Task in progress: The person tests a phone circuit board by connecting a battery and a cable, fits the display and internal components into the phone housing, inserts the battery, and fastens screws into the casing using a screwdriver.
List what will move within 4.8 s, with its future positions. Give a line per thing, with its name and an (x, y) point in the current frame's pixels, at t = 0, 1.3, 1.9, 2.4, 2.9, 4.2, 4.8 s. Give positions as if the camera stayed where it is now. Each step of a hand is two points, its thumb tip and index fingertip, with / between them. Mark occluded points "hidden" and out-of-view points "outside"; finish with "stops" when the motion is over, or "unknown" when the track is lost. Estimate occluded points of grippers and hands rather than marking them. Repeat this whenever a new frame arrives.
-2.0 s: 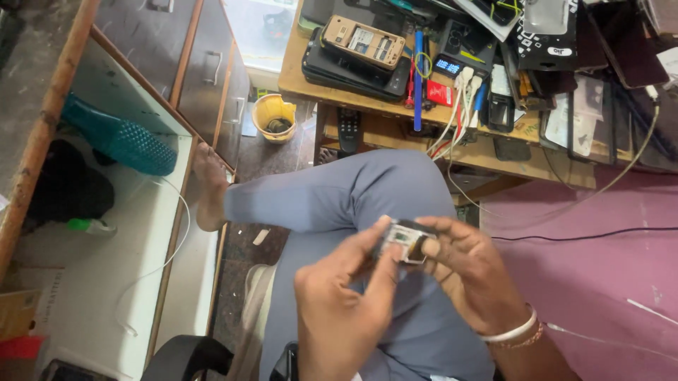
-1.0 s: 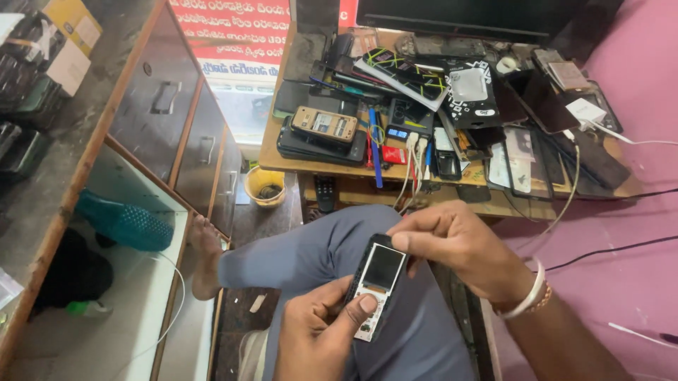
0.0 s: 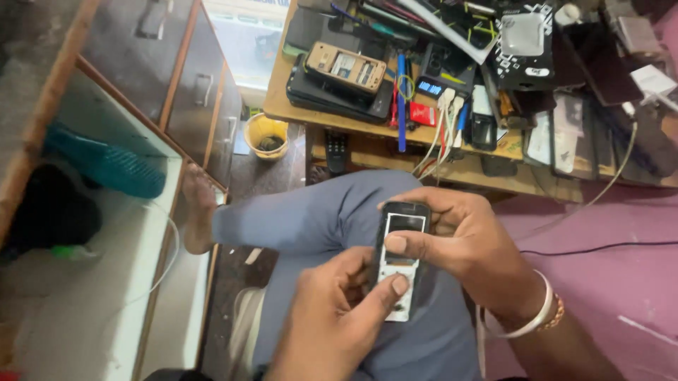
keypad phone body with display and circuit board: (400, 260) (322, 164) (319, 182) (324, 181) (360, 199) (389, 250) (345, 222)
black phone front cover with keypad: (483, 128) (483, 128) (483, 128) (547, 154) (439, 231) (361, 120) (402, 223)
left hand: (400, 287)/(396, 268) (322, 192)/(305, 140) (315, 206)/(300, 134) (342, 206)/(337, 152) (366, 209)/(375, 162) (396, 268)/(403, 215) (319, 200)/(345, 178)
right hand: (392, 243)/(383, 218) (468, 154)/(482, 132) (477, 141)/(485, 132) (540, 142)/(549, 128) (423, 237)/(456, 190) (374, 146)/(355, 109) (388, 242)/(396, 196)

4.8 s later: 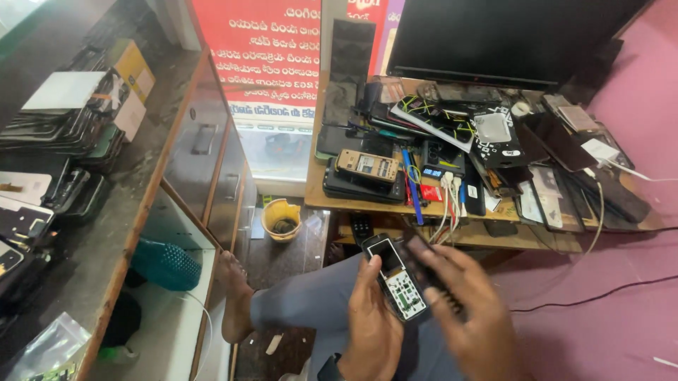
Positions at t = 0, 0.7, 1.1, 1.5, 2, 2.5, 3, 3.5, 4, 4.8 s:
keypad phone body with display and circuit board: (395, 278) (383, 271) (384, 279) (394, 286) (448, 298) (444, 287) (434, 281) (423, 271) (398, 251) (354, 264)
black phone front cover with keypad: (432, 278) (385, 269) (385, 278) (395, 286) (450, 296) (444, 281) (434, 272) hidden hidden hidden
left hand: (374, 262)/(389, 243) (382, 266)/(364, 235) (356, 246)/(372, 226) (360, 246)/(375, 250) (426, 301)/(426, 259) (418, 297)/(416, 266) (420, 284)/(417, 265) (412, 260)/(407, 248) (381, 245)/(385, 234) (341, 238)/(371, 238)
right hand: (432, 292)/(432, 254) (392, 300)/(386, 267) (413, 290)/(398, 290) (415, 298)/(420, 287) (457, 271)/(430, 283) (466, 299)/(452, 278) (463, 283)/(451, 262) (461, 271)/(446, 253) (434, 267)/(426, 257) (448, 270)/(437, 281)

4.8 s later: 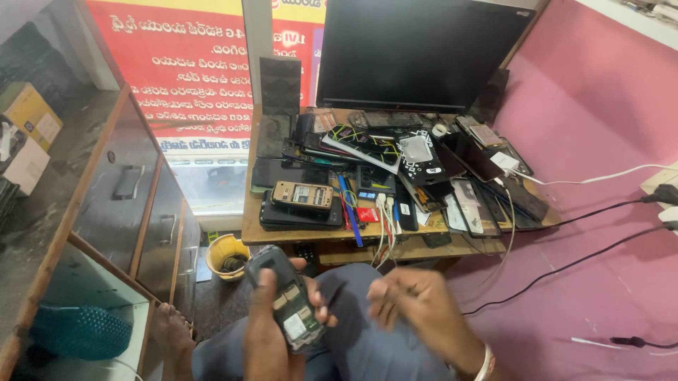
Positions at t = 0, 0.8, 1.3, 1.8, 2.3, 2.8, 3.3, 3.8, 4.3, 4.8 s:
keypad phone body with display and circuit board: (286, 300) (281, 301) (287, 306) (290, 306) (296, 322) (312, 313) (297, 313) (292, 316) (294, 314) (293, 310)
red phone battery: (367, 215) (365, 208) (389, 195) (361, 287) (308, 339) (297, 320) (290, 320) (285, 335) (286, 332) (297, 323)
left hand: (267, 275)/(302, 268) (234, 277)/(300, 258) (241, 279)/(308, 260) (243, 282)/(306, 261) (255, 287)/(323, 274) (270, 277)/(318, 269) (257, 279)/(308, 280) (253, 281)/(302, 283) (259, 277)/(302, 280) (257, 279)/(312, 269)
right hand: (381, 288)/(374, 300) (375, 213)/(363, 196) (391, 199)/(383, 187) (384, 312)/(368, 280) (344, 338)/(330, 326) (321, 313)/(312, 287) (310, 301)/(298, 281) (310, 323)/(293, 298) (312, 332)/(289, 301) (366, 297)/(358, 270)

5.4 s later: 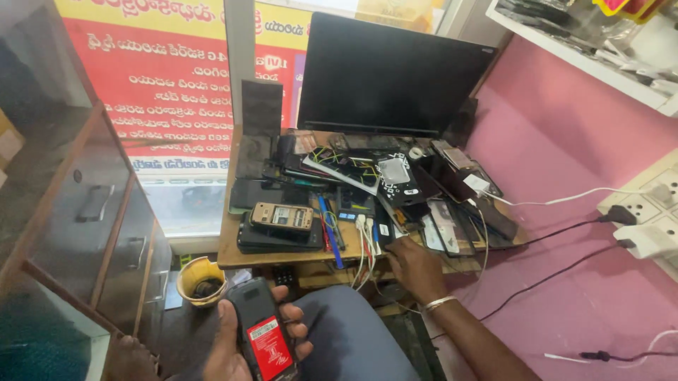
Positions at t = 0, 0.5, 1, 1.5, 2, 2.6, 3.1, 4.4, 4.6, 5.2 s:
keypad phone body with display and circuit board: (263, 332) (260, 336) (247, 337) (245, 328) (242, 328) (253, 319) (253, 323) (258, 313) (263, 296) (266, 299)
red phone battery: (270, 348) (267, 351) (253, 349) (252, 340) (255, 335) (259, 329) (261, 334) (264, 325) (270, 308) (271, 312)
black phone back cover with white sticker: (385, 229) (384, 240) (352, 233) (341, 210) (345, 201) (351, 200) (347, 207) stops
red precision screwdriver: (325, 235) (325, 235) (325, 235) (325, 235) (325, 235) (325, 235) (325, 235) (379, 314) (372, 305) (370, 197)
left hand: (218, 306)/(277, 292) (215, 308)/(273, 293) (204, 308)/(264, 294) (208, 311)/(261, 298) (213, 317)/(260, 309) (217, 302)/(268, 294) (211, 303)/(265, 287) (221, 289)/(270, 281) (224, 271)/(274, 264) (230, 276)/(273, 262)
right hand: (388, 258)/(388, 249) (394, 268)/(394, 260) (373, 268)/(373, 260) (361, 231)/(360, 223) (373, 217)/(366, 210) (374, 211)/(370, 199) (330, 255)/(333, 240) (384, 311)/(389, 291) (376, 299)/(368, 290) (358, 200)/(363, 200)

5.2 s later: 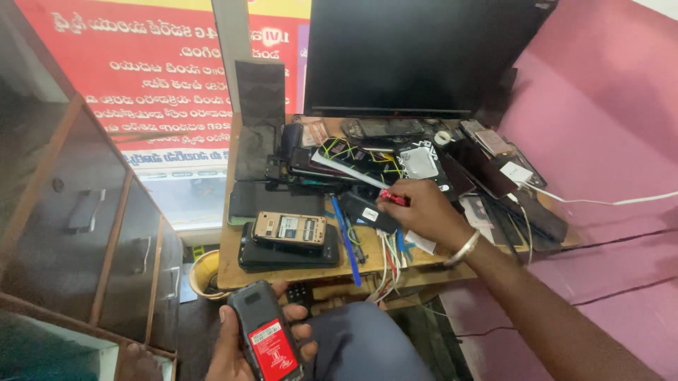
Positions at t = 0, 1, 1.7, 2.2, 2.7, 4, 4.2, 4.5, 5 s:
keypad phone body with display and circuit board: (266, 334) (283, 363) outside outside outside outside outside stops
red phone battery: (272, 350) (290, 380) outside outside outside outside outside stops
red precision screwdriver: (393, 198) (370, 186) (428, 236) outside outside (408, 358) (391, 355) (367, 349) (368, 338)
left hand: (220, 309)/(275, 284) (227, 325)/(306, 296) (237, 351)/(304, 302) (289, 357)/(343, 326) (301, 355)/(351, 324) (293, 353)/(339, 334) (291, 353)/(334, 337) (288, 347)/(331, 334) (293, 348)/(350, 332)
right hand: (380, 206)/(385, 205) (359, 200)/(369, 195) (395, 266)/(397, 272) outside outside outside/(430, 327) outside/(416, 324) outside/(380, 333) (333, 379)/(380, 316)

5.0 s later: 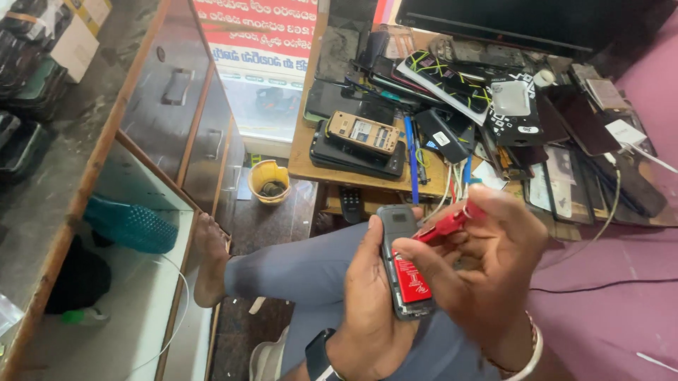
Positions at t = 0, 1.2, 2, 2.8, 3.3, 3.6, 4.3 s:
keypad phone body with display and circuit board: (406, 262) (398, 248) (367, 216) (352, 221) (336, 211) (347, 212) (354, 217)
red phone battery: (411, 278) (403, 264) (372, 228) (356, 230) (343, 222) (353, 225) (362, 233)
red precision screwdriver: (445, 225) (419, 208) (491, 125) (435, 125) (489, 243) (459, 263) (453, 244)
left hand: (374, 217)/(433, 213) (372, 206)/(416, 197) (327, 180)/(384, 166) (315, 185)/(364, 172) (289, 179)/(346, 153) (296, 179)/(356, 153) (308, 184)/(370, 155)
right hand: (413, 242)/(485, 186) (393, 228)/(447, 159) (481, 130)/(479, 124) (428, 131)/(432, 125) (443, 228)/(441, 219) (412, 259)/(410, 250) (413, 260)/(413, 252)

